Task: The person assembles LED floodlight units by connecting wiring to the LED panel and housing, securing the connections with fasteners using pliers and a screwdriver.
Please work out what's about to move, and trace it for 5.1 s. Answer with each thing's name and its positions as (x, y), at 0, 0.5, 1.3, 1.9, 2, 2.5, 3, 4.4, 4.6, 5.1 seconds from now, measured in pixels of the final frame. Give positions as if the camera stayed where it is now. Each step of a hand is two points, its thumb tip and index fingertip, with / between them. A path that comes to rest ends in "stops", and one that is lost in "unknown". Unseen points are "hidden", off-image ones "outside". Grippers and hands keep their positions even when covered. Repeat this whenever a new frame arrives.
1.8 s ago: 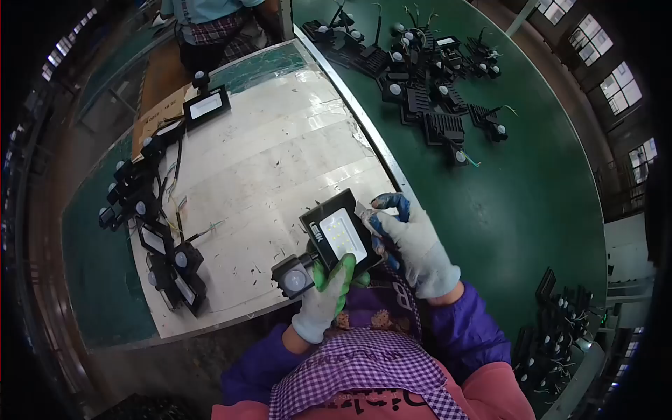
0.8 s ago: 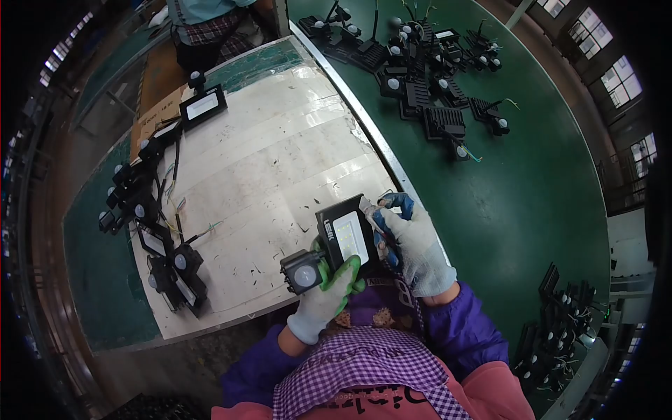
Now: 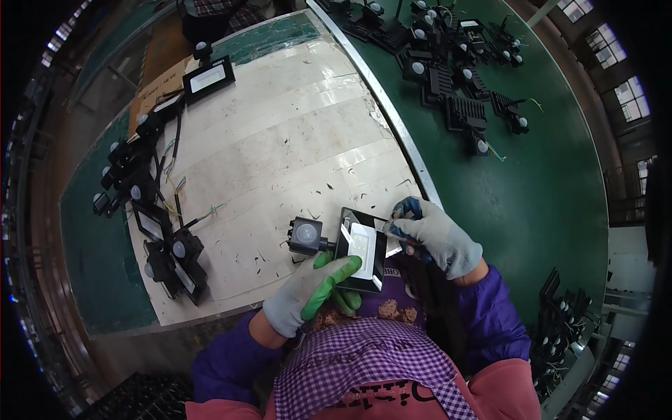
black LED floodlight with motion sensor: (354, 248) (355, 247) (356, 247) (347, 250) (347, 249) (344, 243) (348, 257) (363, 212) (381, 207) (382, 208)
blue-handled utility knife: (400, 235) (376, 225) (380, 206) (412, 217) (412, 215) (403, 201) (420, 209) (420, 194) (430, 169) (434, 176)
left hand: (353, 261)/(362, 280) (360, 262)/(361, 272) (352, 277)/(357, 263) (353, 295)/(358, 263) (351, 288)/(356, 263) (337, 280)/(359, 265) (348, 287)/(357, 270) (368, 250)/(344, 177) (386, 238)/(368, 170) (388, 233)/(371, 169)
right hand: (390, 227)/(394, 223) (362, 212)/(366, 209) (377, 208)/(383, 200) (394, 219)/(386, 211) (397, 214)/(389, 209) (381, 195)/(382, 200) (394, 209)/(387, 210) (403, 180)/(383, 178) (414, 174)/(413, 166) (445, 160)/(433, 156)

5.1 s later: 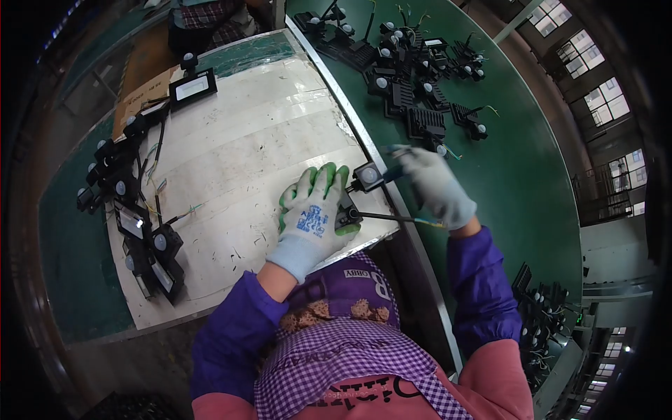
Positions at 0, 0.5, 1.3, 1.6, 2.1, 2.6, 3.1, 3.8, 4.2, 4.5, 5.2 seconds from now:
black LED floodlight with motion sensor: (349, 205) (331, 223) (338, 226) (336, 225) (324, 215) (318, 206) (306, 210) (312, 213) (312, 215) stops
blue-handled utility knife: (395, 173) (377, 218) (349, 229) (365, 211) (383, 219) (391, 202) (377, 194) (401, 194) (401, 192) (399, 187) (396, 173)
left hand: (355, 228)/(338, 170) (344, 253)/(306, 190) (342, 254)/(304, 195) (341, 253)/(302, 194) (344, 251)/(342, 219) (349, 234)/(343, 210) (346, 221)/(351, 192) (369, 236)/(369, 205) (373, 226)/(370, 196) (370, 230)/(366, 205) (370, 235)/(365, 198)
right hand: (403, 158)/(393, 156) (383, 227)/(375, 202) (351, 230)/(350, 219) (355, 241)/(350, 215) (358, 218)/(356, 207) (363, 203)/(361, 189) (354, 200)/(343, 200) (376, 197)/(380, 210) (371, 193)/(365, 200) (383, 194)/(378, 219) (372, 176)/(367, 192)

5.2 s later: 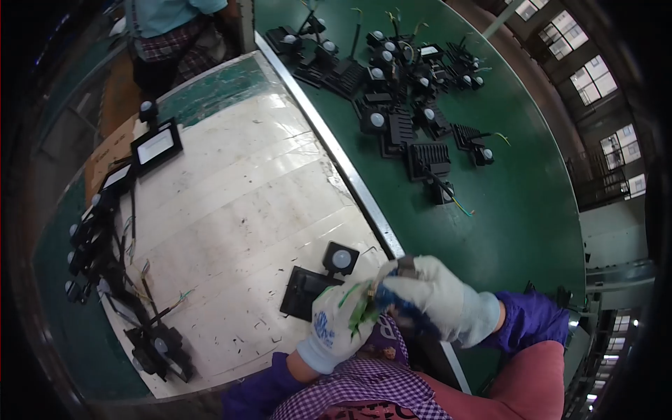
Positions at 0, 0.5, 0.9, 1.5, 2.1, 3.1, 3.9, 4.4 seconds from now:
black LED floodlight with motion sensor: (314, 291) (401, 97) (407, 101) hidden hidden hidden hidden hidden
black LED floodlight with motion sensor: (155, 146) (155, 146) (155, 146) (155, 146) (155, 146) (217, 161) (346, 291) (318, 333)
blue-handled utility knife: (405, 275) (469, 17) (516, 140) hidden hidden (317, 212) (406, 287) (364, 293)
black LED floodlight with motion sensor: (428, 163) (428, 163) (428, 163) (431, 132) hidden hidden hidden hidden
black LED floodlight with motion sensor: (397, 129) (397, 129) (397, 129) (388, 102) hidden hidden hidden hidden
left hand: (375, 319)/(368, 281) (341, 310)/(329, 282) (329, 321)/(286, 271) (409, 164)/(416, 111) (262, 65)/(242, 46) (228, 170)/(217, 121) (335, 299)/(324, 283) (329, 351)/(318, 307)
right hand: (378, 285)/(372, 298) (446, 11)/(434, 15) (501, 138)/(499, 132) (422, 165)/(447, 133) (360, 60)/(370, 56) (303, 224)/(303, 206) (383, 291)/(371, 274) (343, 317)/(338, 288)

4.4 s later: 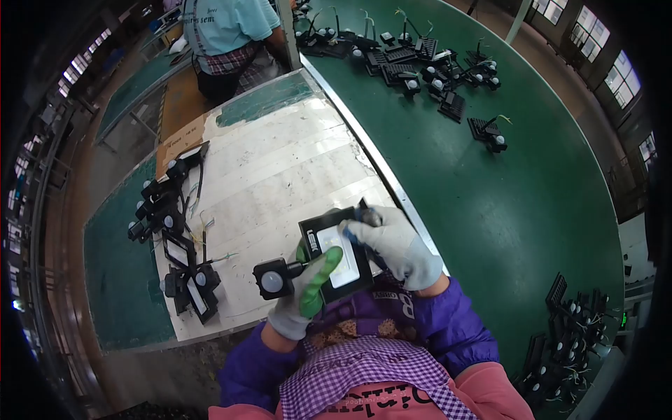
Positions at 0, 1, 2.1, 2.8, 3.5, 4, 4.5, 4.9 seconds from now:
black LED floodlight with motion sensor: (332, 255) (323, 257) (329, 264) (332, 263) (327, 264) (320, 247) (318, 243) (350, 228)
blue-handled utility knife: (369, 218) (354, 251) (365, 242) (341, 233) (369, 219) (371, 207) (329, 238) (397, 202)
left hand: (336, 262)/(333, 230) (335, 263)/(322, 239) (328, 262)/(345, 258) (326, 269)/(341, 257) (319, 266)/(335, 258) (301, 231)/(331, 224) (302, 238)/(323, 227) (344, 258)/(323, 199)
right hand: (349, 230)/(350, 218) (345, 226)/(348, 240) (357, 239)/(368, 237) (330, 234)/(339, 227) (350, 223)/(346, 221) (357, 209)/(351, 215) (309, 260)/(311, 231) (378, 190)/(363, 194)

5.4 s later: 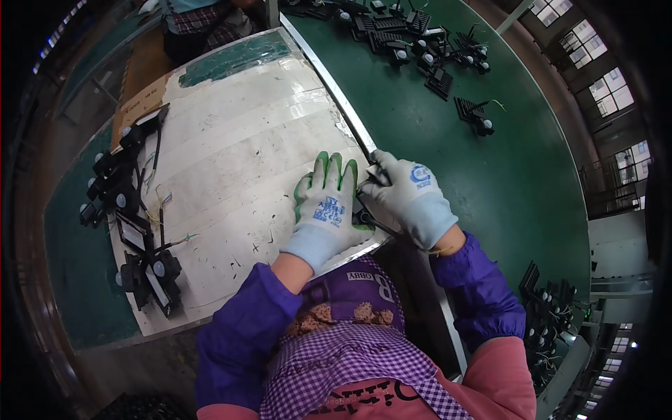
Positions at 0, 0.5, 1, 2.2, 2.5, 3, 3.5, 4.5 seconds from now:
black LED floodlight with motion sensor: (361, 205) (354, 210) (348, 217) (348, 220) (348, 221) (329, 206) (330, 210) (355, 216)
blue-handled utility knife: (378, 174) (482, 190) (384, 230) (404, 224) (376, 223) (426, 205) (433, 202) (430, 211)
left hand: (365, 228)/(349, 161) (363, 233)/(337, 163) (362, 243)/(321, 185) (363, 244)/(321, 183) (356, 246)/(333, 188) (362, 205)/(372, 198) (383, 211)/(389, 192) (391, 234)/(387, 217)
right hand: (367, 181)/(373, 162) (489, 166)/(477, 160) (377, 236)/(378, 223) (386, 233)/(388, 209) (361, 223)/(357, 205) (406, 207)/(401, 195) (426, 193)/(420, 190) (416, 223)/(410, 206)

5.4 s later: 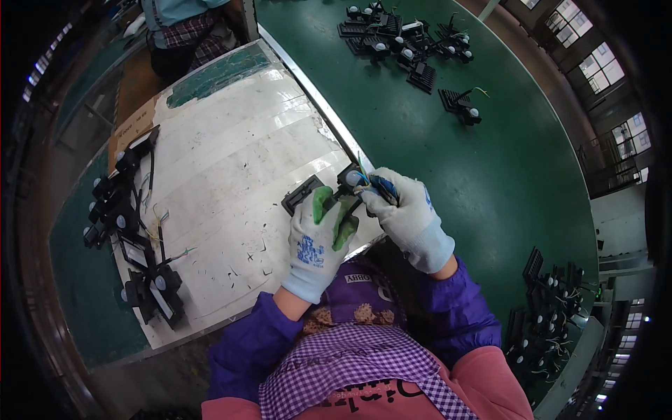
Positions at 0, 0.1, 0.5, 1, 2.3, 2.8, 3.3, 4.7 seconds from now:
black LED floodlight with motion sensor: (318, 196) (317, 196) (310, 200) (307, 198) (307, 177) (398, 112) (358, 42) hidden
blue-handled utility knife: (383, 190) (382, 191) (382, 194) (383, 181) (376, 165) (441, 57) hidden (357, 279)
left hand: (350, 223)/(345, 201) (345, 223)/(344, 202) (354, 219)/(356, 187) (356, 199)/(354, 182) (359, 218)/(358, 184) (355, 175)/(334, 133) (352, 183)/(346, 156) (307, 333)/(315, 318)
right hand: (362, 195)/(361, 185) (362, 197)/(361, 184) (362, 196)/(355, 184) (359, 178)/(348, 183) (358, 174)/(355, 194) (430, 57)/(430, 66) (360, 51)/(373, 46) (356, 298)/(344, 270)

